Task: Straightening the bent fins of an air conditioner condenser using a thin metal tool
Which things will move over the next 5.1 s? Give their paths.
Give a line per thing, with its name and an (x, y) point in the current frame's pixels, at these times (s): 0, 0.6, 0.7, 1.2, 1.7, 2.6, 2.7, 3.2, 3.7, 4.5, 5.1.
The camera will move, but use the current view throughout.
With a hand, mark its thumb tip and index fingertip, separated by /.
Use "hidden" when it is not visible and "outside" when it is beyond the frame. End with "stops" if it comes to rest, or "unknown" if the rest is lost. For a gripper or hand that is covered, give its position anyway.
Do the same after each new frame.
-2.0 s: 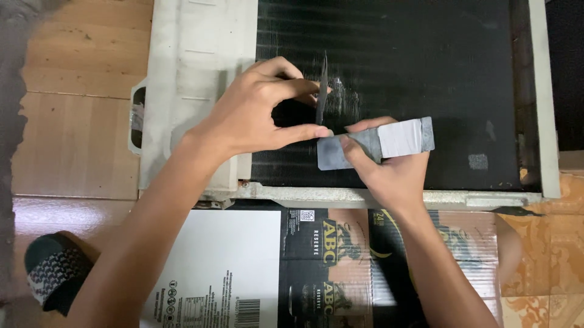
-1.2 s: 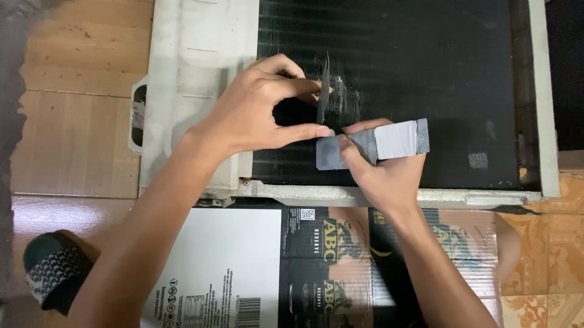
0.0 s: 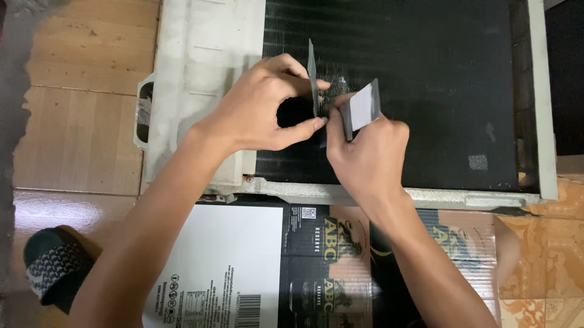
plain gray metal blade: (313, 77) (333, 90) (334, 95) (326, 91) (319, 78) (320, 69) (320, 69) (318, 70) (321, 75) (322, 76) (324, 80)
gray metal blade with white tape: (358, 110) (357, 112) (359, 111) (410, 109) (383, 111) (376, 107) (375, 105) (376, 105) (376, 104) (345, 84) (367, 88)
left hand: (315, 122)/(323, 94) (316, 132)/(321, 98) (316, 134)/(319, 100) (315, 132)/(319, 93) (313, 119)/(320, 74) (324, 111)/(324, 72) (322, 110)/(323, 72) (320, 114)/(314, 74) (316, 119)/(318, 73) (314, 122)/(317, 78) (318, 122)/(311, 84)
right hand: (337, 114)/(334, 109) (343, 117)/(335, 105) (342, 117)/(337, 108) (385, 100)/(387, 95) (357, 107)/(358, 100) (351, 102)/(352, 97) (349, 101)/(352, 96) (354, 100)/(354, 94) (352, 97)/(351, 94) (339, 94)/(334, 80) (344, 84)/(342, 76)

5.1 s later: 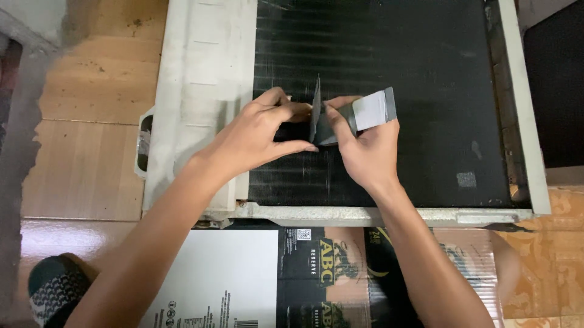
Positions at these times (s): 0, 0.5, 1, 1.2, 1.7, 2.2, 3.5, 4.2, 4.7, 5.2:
plain gray metal blade: (316, 110) (308, 100) (305, 101) (302, 101) (301, 93) (307, 95) (293, 68) (303, 90) (306, 85) (302, 78)
gray metal blade with white tape: (354, 117) (392, 114) (369, 116) (368, 116) (366, 115) (365, 114) (365, 113) (363, 111) (360, 109) (355, 103)
left hand: (311, 148)/(304, 114) (310, 140)/(307, 103) (308, 138)/(308, 104) (307, 138)/(307, 105) (310, 135)/(301, 100) (311, 136)/(308, 98) (307, 115)/(303, 79) (310, 132)/(308, 86) (311, 127)/(313, 85) (308, 118)/(307, 80)
right hand: (333, 114)/(331, 107) (370, 108)/(373, 102) (350, 111)/(348, 107) (349, 112)/(347, 109) (347, 111)/(345, 107) (346, 109)/(344, 106) (344, 109)/(343, 104) (342, 107)/(342, 103) (337, 105)/(338, 100) (337, 103)/(336, 97)

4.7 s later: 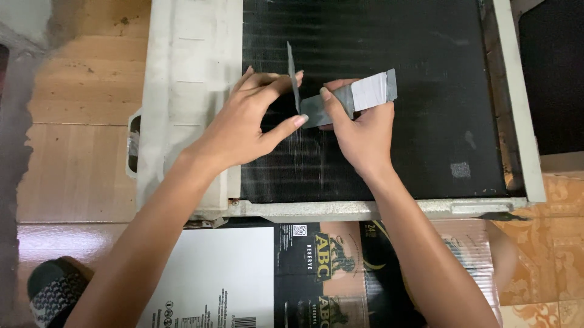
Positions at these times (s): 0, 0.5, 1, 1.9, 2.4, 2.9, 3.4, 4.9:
gray metal blade with white tape: (349, 99) (344, 94) (335, 81) (381, 83) (381, 83) (381, 83) (380, 83) (376, 83)
left hand: (300, 120)/(301, 77) (296, 112)/(294, 72) (297, 112)/(292, 79) (297, 116)/(293, 77) (294, 108)/(293, 70) stops
right hand: (326, 96)/(327, 92) (325, 94)/(324, 89) (317, 89)/(317, 83) (360, 76)/(360, 71) (359, 76)/(359, 72) (359, 77)/(359, 71) (358, 76)/(358, 71) (354, 77)/(354, 71)

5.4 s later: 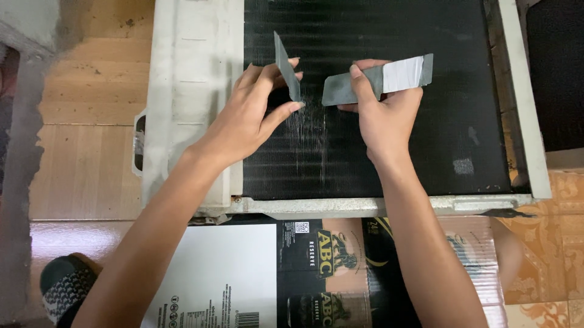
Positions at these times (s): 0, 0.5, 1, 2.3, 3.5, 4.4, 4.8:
plain gray metal blade: (287, 68) (289, 78) (294, 69) (295, 69) (296, 76) stops
gray metal blade with white tape: (378, 80) (378, 80) (375, 81) (367, 81) (351, 87) (336, 73) (348, 88)
left hand: (297, 104)/(293, 63) (299, 102)/(295, 62) (300, 102)/(297, 60) (301, 102)/(296, 60) (305, 122)/(300, 71) (302, 117)/(294, 77) (302, 118)/(294, 79)
right hand: (356, 75)/(356, 69) (355, 75)/(356, 69) (353, 75)/(353, 69) (343, 78)/(345, 73) (327, 88)/(329, 81) (314, 80)/(309, 79) (320, 90)/(317, 80)

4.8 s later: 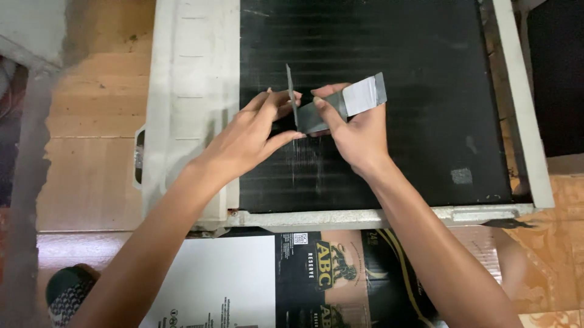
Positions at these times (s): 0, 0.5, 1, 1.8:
gray metal blade with white tape: (342, 104) (376, 94) (374, 92) (377, 113)
right hand: (316, 107)/(313, 97) (349, 89)/(350, 79) (350, 86)/(352, 79) (352, 109)/(356, 102)

